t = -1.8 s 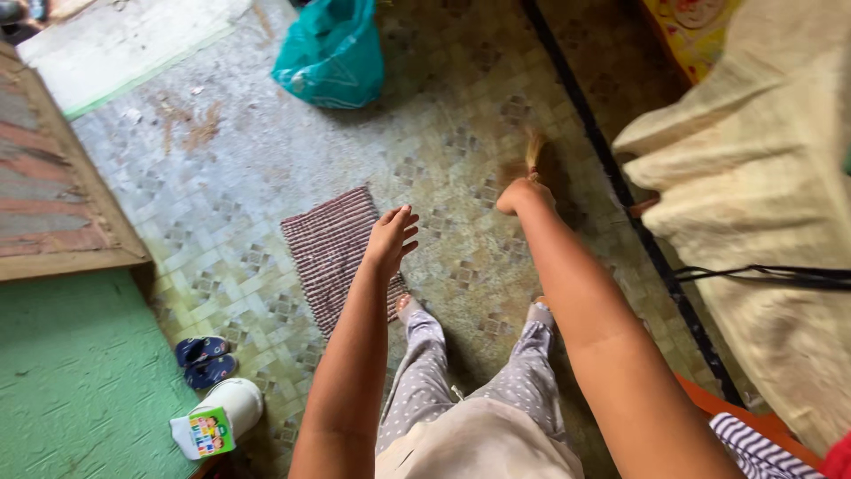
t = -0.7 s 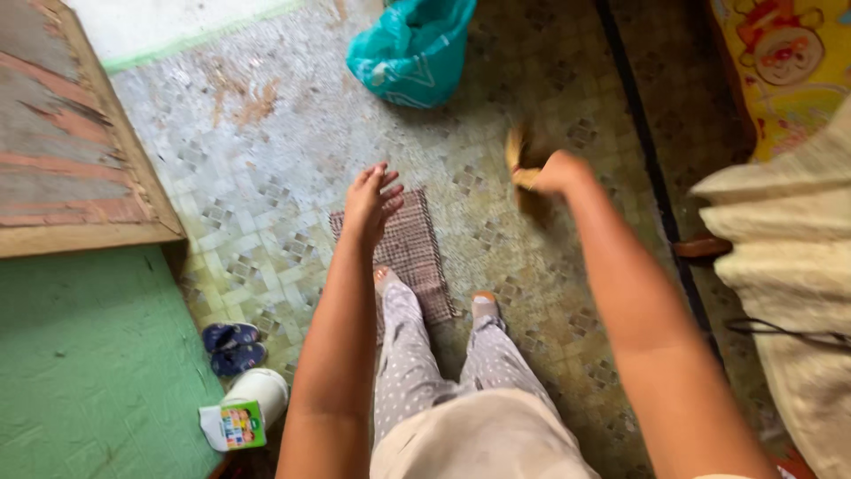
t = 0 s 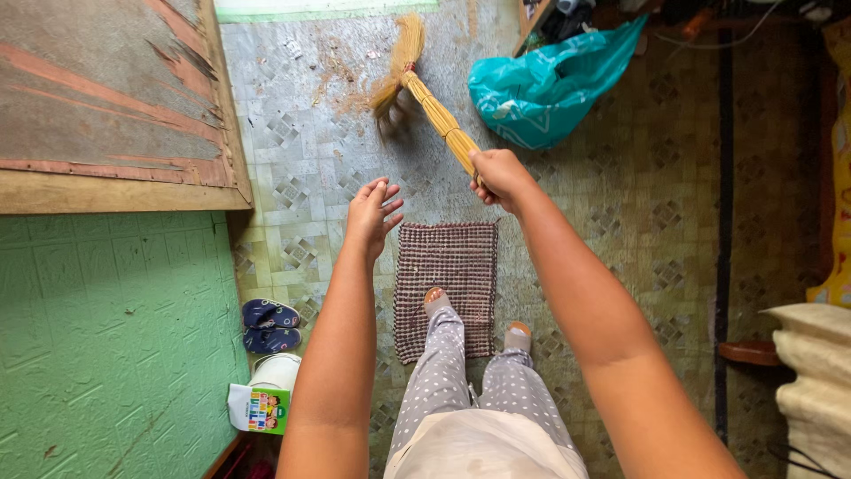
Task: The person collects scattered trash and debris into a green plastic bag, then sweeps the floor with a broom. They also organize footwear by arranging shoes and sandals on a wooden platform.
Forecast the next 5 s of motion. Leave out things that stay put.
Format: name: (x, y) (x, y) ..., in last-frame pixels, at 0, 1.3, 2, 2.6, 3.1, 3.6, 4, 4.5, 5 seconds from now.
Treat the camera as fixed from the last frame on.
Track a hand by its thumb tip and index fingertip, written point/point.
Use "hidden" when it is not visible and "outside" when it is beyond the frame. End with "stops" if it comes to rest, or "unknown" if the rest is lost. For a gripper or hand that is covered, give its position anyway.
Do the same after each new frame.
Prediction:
straw broom: (419, 93) outside outside outside outside outside outside outside outside
left hand: (382, 183)/(387, 179) (280, 66)/(288, 69) (199, 3)/(210, 8) (162, 2)/(173, 6) outside outside outside outside outside
right hand: (473, 155)/(470, 170) (400, 14)/(392, 3) outside outside outside outside outside outside outside

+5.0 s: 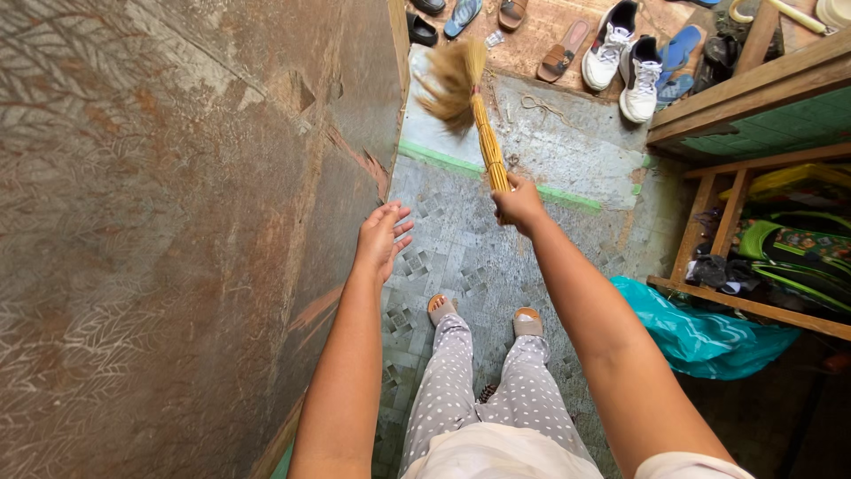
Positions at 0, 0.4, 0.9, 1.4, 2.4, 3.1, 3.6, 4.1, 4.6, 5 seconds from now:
straw broom: (480, 113) (490, 164) (518, 122) (507, 68) (542, 87) (552, 132) (491, 132) (503, 107) (557, 101) (538, 157)
left hand: (394, 210)/(401, 205) (436, 194)/(440, 191) (433, 191)/(435, 187) (444, 181)/(447, 178) (442, 182)/(445, 179) (443, 181)/(445, 178) (443, 182)/(445, 179) (445, 181)/(447, 179) (450, 179)/(454, 177) (454, 179)/(458, 176)
right hand: (490, 196)/(495, 178) (580, 200)/(566, 187) (551, 197)/(553, 186) (569, 171)/(568, 151) (567, 163)/(579, 150) (594, 184)/(592, 185) (569, 191)/(561, 193) (556, 181)/(549, 177) (573, 180)/(571, 177) (580, 201)/(573, 204)

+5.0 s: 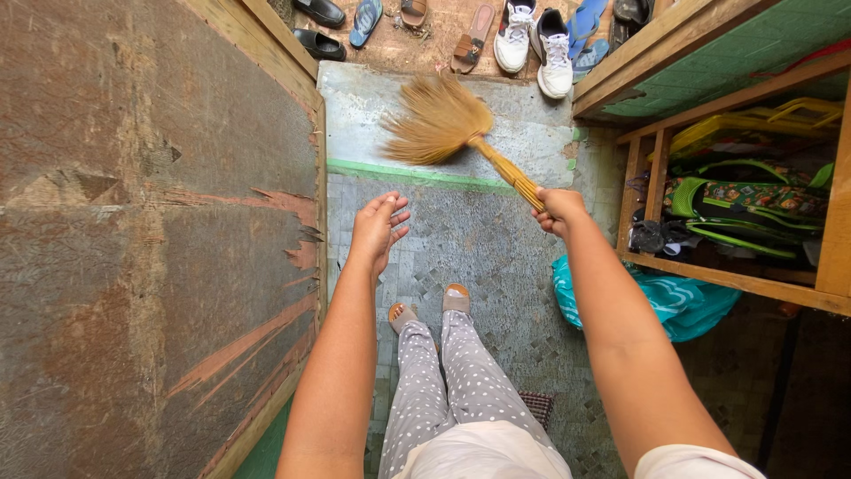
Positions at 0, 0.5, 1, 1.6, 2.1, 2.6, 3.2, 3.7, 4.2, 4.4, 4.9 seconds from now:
straw broom: (487, 150) (537, 108) (706, 268) (628, 273) (721, 300) (667, 262) (661, 208) (698, 238) (735, 234) (722, 256) (645, 175)
left hand: (390, 199)/(398, 193) (436, 197)/(439, 191) (532, 206)/(530, 196) (570, 255)/(566, 245) (566, 224)/(561, 219) (573, 155)/(566, 157) (586, 141)/(579, 145) (585, 138)/(579, 140) (584, 125)/(578, 129) (579, 128)/(573, 133) (564, 115)/(560, 119)
right hand: (537, 189)/(533, 192) (571, 209)/(573, 213) (771, 380)/(764, 373) (616, 333)/(617, 338) (698, 369)/(713, 372) (680, 366)/(680, 358) (647, 292)/(667, 279) (655, 293)/(673, 285) (746, 329)/(763, 319) (690, 300)/(707, 309) (658, 253)/(671, 245)

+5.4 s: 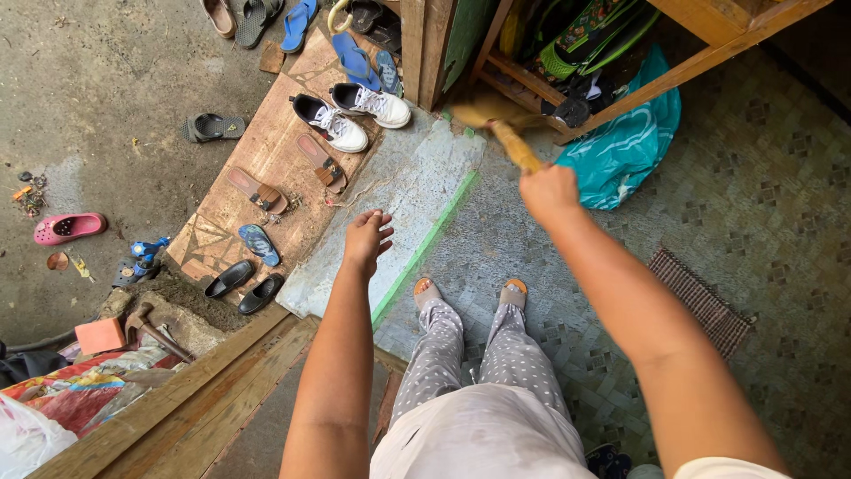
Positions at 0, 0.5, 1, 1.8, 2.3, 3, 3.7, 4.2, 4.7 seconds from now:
straw broom: (505, 136) (525, 147) (440, 193) (413, 214) (341, 212) (392, 356) (351, 282) (365, 197) (399, 162)
left hand: (378, 212)/(382, 211) (380, 214)/(384, 213) (372, 217)/(375, 215) (321, 226)/(327, 221) (308, 259)/(311, 252) (294, 371)/(298, 359) (318, 345)/(324, 334) (333, 272)/(335, 264) (372, 203)/(375, 198)
right hand: (532, 182)/(529, 174) (619, 182)/(626, 158) (487, 227)/(493, 218) (461, 202)/(474, 204) (445, 256)/(443, 244) (440, 319)/(423, 316) (439, 266)/(413, 245) (480, 208)/(460, 178) (508, 201)/(507, 165)

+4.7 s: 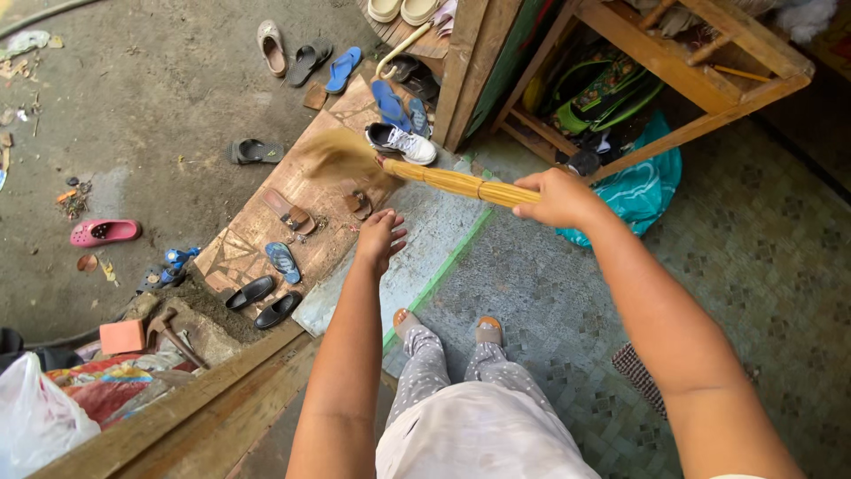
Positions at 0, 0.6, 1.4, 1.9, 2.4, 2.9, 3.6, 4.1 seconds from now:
straw broom: (419, 174) (402, 179) (446, 184) (365, 3) outside outside (412, 107) (412, 107)
white sneaker: (342, 157) (342, 157) (342, 157) (342, 157) (342, 157) (342, 157) (369, 173) (379, 180)
white sneaker: (403, 144) (403, 144) (403, 144) (403, 144) (403, 144) (403, 144) (403, 144) (411, 162)
left hand: (391, 212)/(393, 209) (398, 198)/(390, 201) (417, 194)/(417, 193) (376, 129)/(382, 130) (283, 15)/(305, 18) (309, 88)/(329, 90) (363, 160)/(362, 158) (382, 184)/(369, 172)
right hand: (515, 211)/(516, 181) (564, 221)/(548, 201) (570, 226)/(560, 206) (486, 144)/(481, 137) (379, 27)/(390, 15) (399, 52)/(409, 49) (382, 154)/(378, 147) (407, 178)/(406, 167)

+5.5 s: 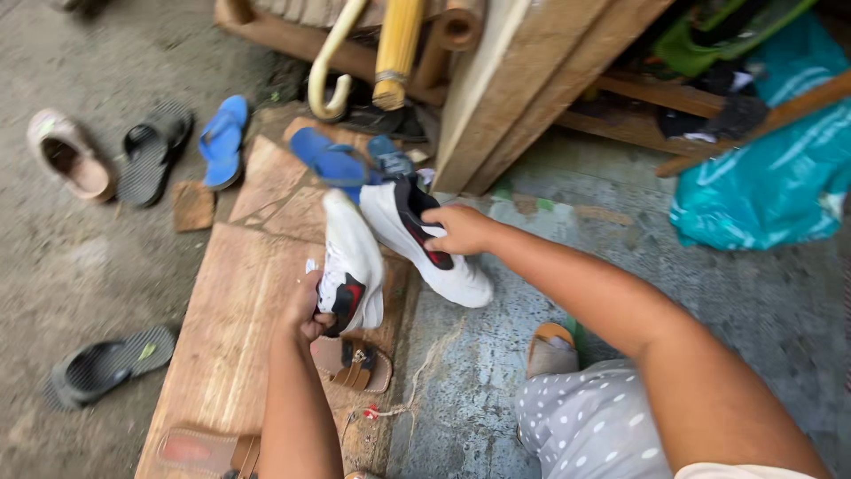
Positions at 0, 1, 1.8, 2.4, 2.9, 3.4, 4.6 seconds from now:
white sneaker: (350, 266) (544, 207) (530, 231) (615, 235) (633, 218) (649, 188) (652, 182)
white sneaker: (425, 245) (632, 202) (605, 177) stops
left hand: (323, 266)/(334, 273) (522, 224)/(525, 229) (495, 247)/(497, 252) (611, 256)/(607, 251) (581, 247)/(571, 252) (568, 228)/(554, 233) (418, 253)/(411, 250)
right hand: (432, 249)/(431, 230) (645, 216)/(635, 209) (597, 222)/(591, 203) (610, 239)/(625, 251) (594, 289)/(601, 277) (613, 217)/(623, 211) (506, 259)/(508, 243)

